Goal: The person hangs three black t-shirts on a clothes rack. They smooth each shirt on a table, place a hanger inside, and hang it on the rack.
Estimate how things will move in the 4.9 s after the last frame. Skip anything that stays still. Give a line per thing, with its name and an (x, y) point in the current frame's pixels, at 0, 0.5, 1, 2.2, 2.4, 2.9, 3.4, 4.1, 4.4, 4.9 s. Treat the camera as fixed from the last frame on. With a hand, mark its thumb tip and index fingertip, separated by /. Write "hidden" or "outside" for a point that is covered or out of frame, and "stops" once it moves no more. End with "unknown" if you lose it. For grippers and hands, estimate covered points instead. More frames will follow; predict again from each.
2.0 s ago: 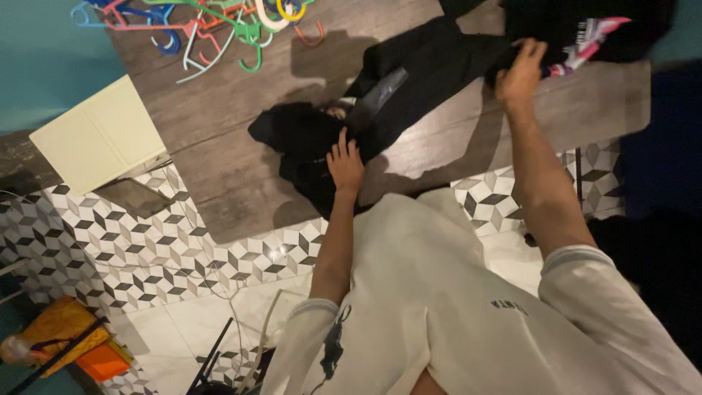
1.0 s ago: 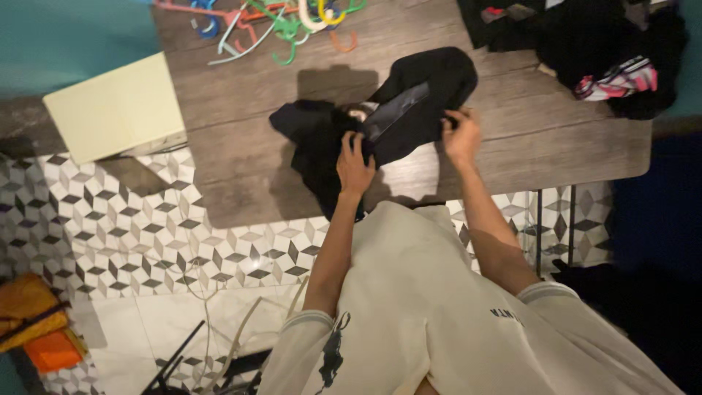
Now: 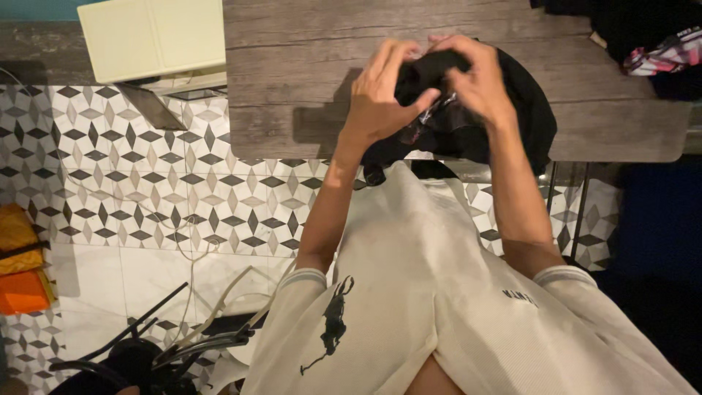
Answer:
black t-shirt with portrait print: (461, 110) (471, 79) (482, 109) (470, 39) (465, 57) (456, 65) (446, 74) (439, 83) (438, 80) (446, 89)
left hand: (424, 95)/(414, 54) (395, 68)/(386, 60) (381, 115)/(376, 97) (389, 37)/(364, 11) (420, 107)/(404, 113) (434, 114)/(421, 112) (400, 144)/(383, 142) (391, 149)/(382, 149) (361, 127)/(353, 128) (370, 136)/(365, 134)
right hand: (448, 73)/(438, 55) (601, 9)/outside (586, 103)/(589, 103) outside (532, 77)/(561, 57) (471, 133)/(476, 135) (468, 127)/(485, 121) (468, 156)/(481, 152) (449, 129)/(457, 123) (497, 170)/(514, 163)

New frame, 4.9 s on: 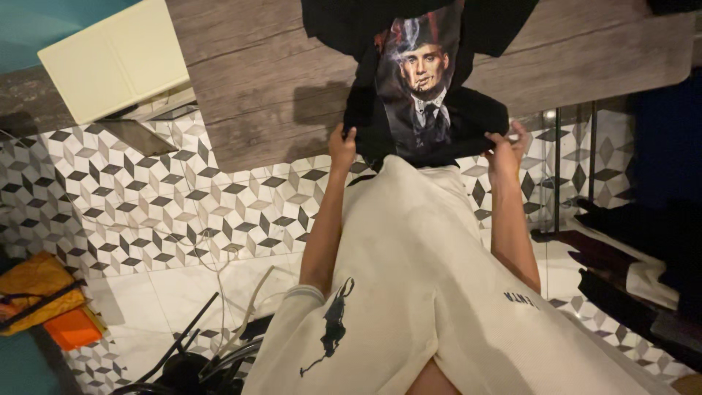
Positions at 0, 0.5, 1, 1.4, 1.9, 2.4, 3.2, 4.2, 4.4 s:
black t-shirt with portrait print: (421, 60) (420, 66) (418, 67) (426, 65) (427, 57) (433, 46) (424, 24) (411, 55) (417, 55)
left hand: (354, 127)/(348, 125) (351, 125)/(346, 128) (355, 129)/(350, 123) (364, 127)/(355, 127) (358, 122)/(349, 121) (373, 74)/(347, 64) outside/(300, 1) (335, 82)/(310, 89) (347, 67)/(335, 71)
right hand: (491, 136)/(508, 125) (488, 144)/(504, 142) (479, 111)/(483, 102) (497, 130)/(528, 113) (511, 87)/(527, 88) (518, 50)/(544, 30) (470, 20)/outside (478, 42)/outside (442, 92)/(484, 50)

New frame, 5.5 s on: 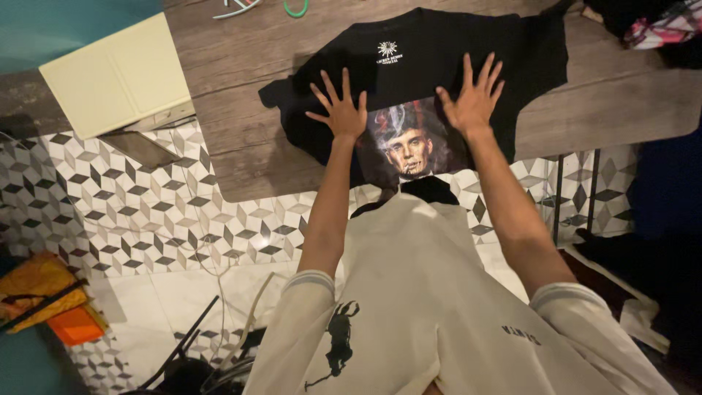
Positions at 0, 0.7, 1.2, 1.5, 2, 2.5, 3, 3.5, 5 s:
black t-shirt with portrait print: (408, 108) (404, 75) (401, 80) (404, 83) (402, 90) (405, 93) (405, 99) (402, 100) (400, 95)
left hand: (364, 93)/(343, 69) (359, 32)/(344, 6) (353, 111)/(337, 88) (347, 155)/(326, 139) (335, 166)/(320, 167) (381, 191)/(370, 167) (367, 180)/(342, 160) (362, 203)/(360, 170) (325, 189)/(316, 191)
right hand: (436, 92)/(469, 56) outside (465, 81)/(481, 51) (469, 156)/(488, 131) (471, 164)/(491, 137) (494, 213)/(516, 186) (482, 218)/(509, 195) (422, 169)/(446, 136) (424, 168)/(446, 138)

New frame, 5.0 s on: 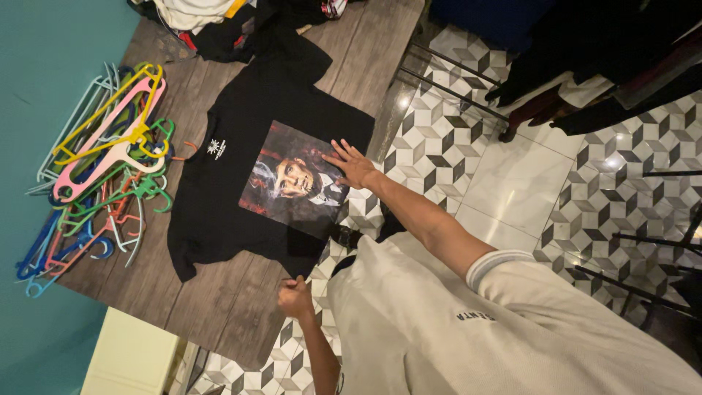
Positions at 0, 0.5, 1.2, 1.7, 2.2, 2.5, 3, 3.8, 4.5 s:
yellow plastic hanger: (121, 118) (121, 118) (121, 118) (121, 118) (121, 118) (121, 118) (121, 118) (96, 141) (256, 132)
left hand: (299, 272)/(295, 280) (300, 283)/(294, 291) (286, 225)/(261, 214) (258, 191)/(230, 188) (256, 195)/(230, 203) (269, 222)/(247, 228) (176, 166)/(151, 173) (128, 159)/(113, 149) (283, 168)/(260, 143)
right hand: (336, 184)/(322, 155) (337, 186)/(323, 156) (337, 183)/(323, 155) (337, 183)/(324, 154) (340, 149)/(327, 136) (300, 129)/(286, 99) (290, 131)/(274, 99) (294, 132)/(278, 99) (315, 92)/(300, 71)

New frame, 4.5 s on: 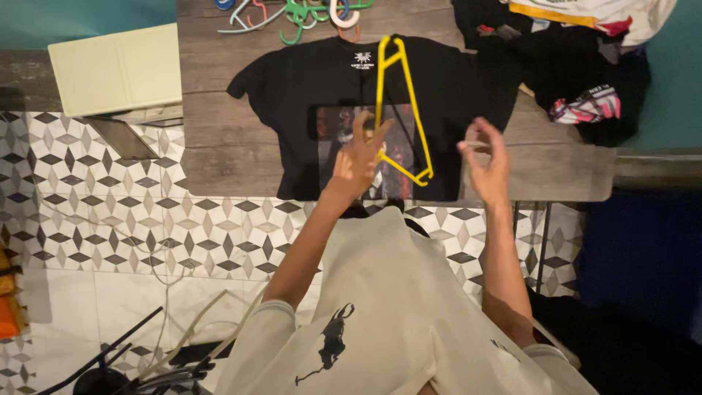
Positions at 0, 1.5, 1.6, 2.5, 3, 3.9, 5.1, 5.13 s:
yellow plastic hanger: (397, 112) (443, 114) (436, 113) (396, 95) (466, 81) (417, 15) (374, 60) (377, 59)
left hand: (373, 152)/(387, 122) (421, 129)/(422, 89) (428, 151)/(435, 105) (377, 102)/(395, 106) (373, 84)/(373, 61) (389, 90)/(388, 76) (385, 97)/(394, 77) (384, 97)/(393, 77)
right hand: (460, 148)/(476, 125) (448, 138)/(453, 126) (434, 131)/(438, 117) (409, 102)/(420, 87) (472, 91)/(477, 86) (429, 21)/(433, 12) (391, 61)/(394, 51) (392, 60)/(395, 49)

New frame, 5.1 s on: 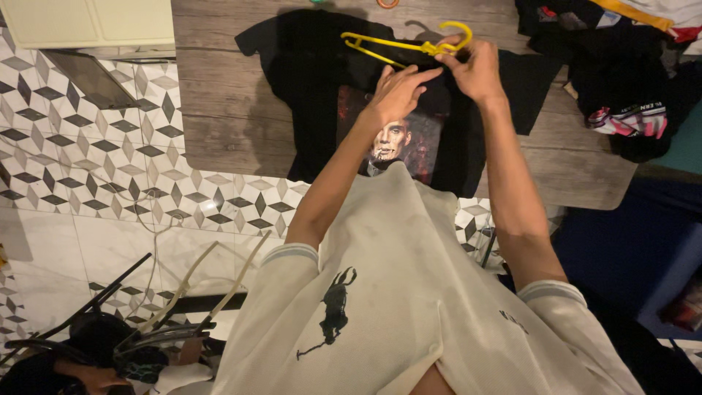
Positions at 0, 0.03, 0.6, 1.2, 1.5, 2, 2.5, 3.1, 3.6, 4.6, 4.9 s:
black t-shirt with portrait print: (393, 104) (392, 104) (396, 105) (398, 103) (400, 102) (401, 105) (404, 105) (404, 103) (407, 98) (401, 108) (405, 119)
yellow plastic hanger: (419, 50) (423, 51) (461, 55) (426, 9) (425, 10) (425, 10) (425, 10) outside outside (431, 107) (431, 107)
left hand: (421, 91)/(435, 70) (420, 91)/(434, 69) (367, 67)/(374, 43) (381, 52)/(390, 23) (384, 61)/(394, 28) (388, 59)/(398, 24) (388, 57)/(398, 25) (445, 45)/(458, 15) (449, 36)/(457, 5) (346, 136)/(339, 113) (351, 155)/(335, 134)
right hand: (438, 55)/(444, 43) (440, 54)/(446, 41) (477, 63)/(480, 50) (443, 15)/(456, 3) (486, 43)/(499, 25) (518, 109)/(544, 106) (558, 114)/(582, 115) (489, 131)/(522, 128) (490, 131)/(522, 127) (491, 179)/(496, 183) (484, 190)/(494, 192)

